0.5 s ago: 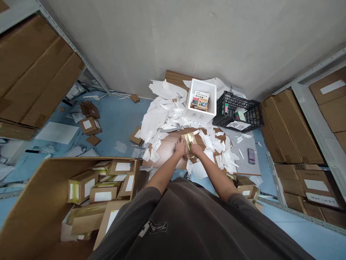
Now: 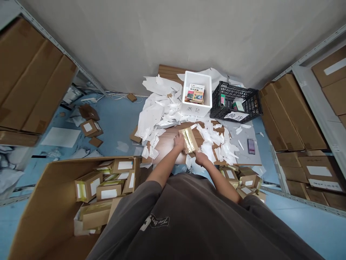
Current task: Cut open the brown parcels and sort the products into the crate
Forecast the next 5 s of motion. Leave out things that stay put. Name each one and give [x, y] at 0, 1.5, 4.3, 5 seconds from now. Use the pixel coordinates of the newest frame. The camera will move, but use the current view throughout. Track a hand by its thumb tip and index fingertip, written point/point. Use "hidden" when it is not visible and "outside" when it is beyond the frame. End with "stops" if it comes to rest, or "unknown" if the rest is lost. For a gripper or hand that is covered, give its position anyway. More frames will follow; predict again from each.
black and yellow utility knife: [195, 153] [199, 150] [201, 147] [200, 151]
left hand: [185, 152]/[184, 135] [186, 156]/[191, 146] stops
right hand: [198, 161]/[195, 156] [201, 152]/[200, 154] [205, 152]/[205, 151] [204, 156]/[204, 153]

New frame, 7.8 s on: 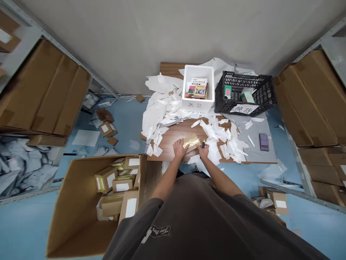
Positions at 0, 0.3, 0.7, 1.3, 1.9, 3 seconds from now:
black and yellow utility knife: [203, 145] [198, 130] [199, 137] [202, 146] [200, 150] [200, 151]
left hand: [187, 145]/[184, 139] [185, 151]/[184, 144] [188, 150]/[191, 149] [190, 154]/[192, 144] [191, 155]/[191, 145] [190, 145]/[189, 138]
right hand: [196, 144]/[201, 143] [194, 132]/[200, 131] unknown

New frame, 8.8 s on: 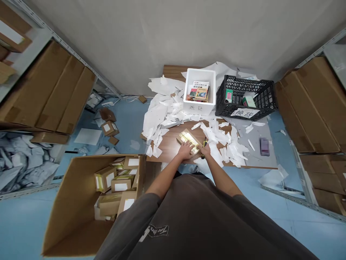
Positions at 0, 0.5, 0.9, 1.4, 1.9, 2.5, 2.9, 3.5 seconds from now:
small brown parcel with yellow tape: [188, 142] [186, 143] [187, 143] [188, 144] [188, 143] [190, 145] [190, 143] [187, 150]
black and yellow utility knife: [204, 145] [201, 143] [202, 149] [205, 151] [204, 152] [206, 154] [211, 159] [207, 155]
right hand: [197, 146]/[202, 144] [201, 143]/[202, 145] [201, 150]/[203, 152] [200, 152]/[203, 153] [199, 154]/[202, 155] [203, 157]/[205, 157] [212, 163]/[213, 161] [208, 150]/[206, 157]

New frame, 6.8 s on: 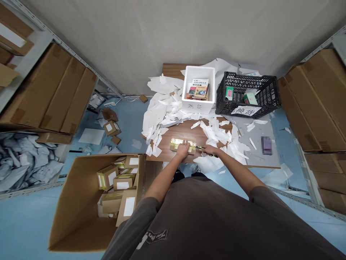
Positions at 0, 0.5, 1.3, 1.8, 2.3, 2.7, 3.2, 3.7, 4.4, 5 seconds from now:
small brown parcel with yellow tape: [183, 147] [183, 146] [183, 146] [184, 147] [184, 147] [177, 144] [175, 142] [176, 142] [178, 142] [174, 144]
black and yellow utility knife: [202, 149] [201, 153] [197, 149] [197, 150] [198, 151] [187, 133] [219, 152] [223, 149] [219, 155] [219, 155]
left hand: [187, 153]/[190, 144] [186, 153]/[189, 145] [186, 143]/[185, 137] [188, 147]/[188, 139] [188, 146]/[185, 138] [180, 156]/[175, 145] [178, 154]/[172, 143] [175, 146]/[169, 140] [177, 145]/[172, 138] [166, 145]/[168, 138]

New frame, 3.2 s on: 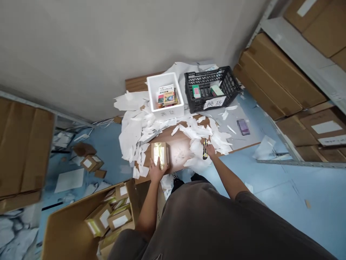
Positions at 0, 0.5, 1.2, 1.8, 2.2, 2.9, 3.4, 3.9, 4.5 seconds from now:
small brown parcel with yellow tape: [160, 155] [161, 155] [163, 154] [160, 158] [163, 157] [163, 158] [160, 158] [160, 159] [155, 160]
white and green product box: hidden hidden hidden [163, 157] [163, 157] [162, 159] [161, 158] [161, 152] [161, 146]
left hand: [167, 166]/[158, 157] [161, 160]/[154, 155] [163, 158]/[156, 152] [152, 161]/[152, 153] [163, 164]/[160, 153] [165, 174]/[161, 171] [164, 172]/[162, 173] [163, 174]/[162, 174] [161, 173]/[156, 175]
right hand: [203, 144]/[204, 147] [203, 148]/[204, 145] [166, 157]/[169, 150] [164, 160]/[166, 153] [171, 159]/[173, 159] [164, 158]/[159, 154] [161, 154]/[156, 147] [158, 163]/[159, 150] [160, 157]/[162, 142]

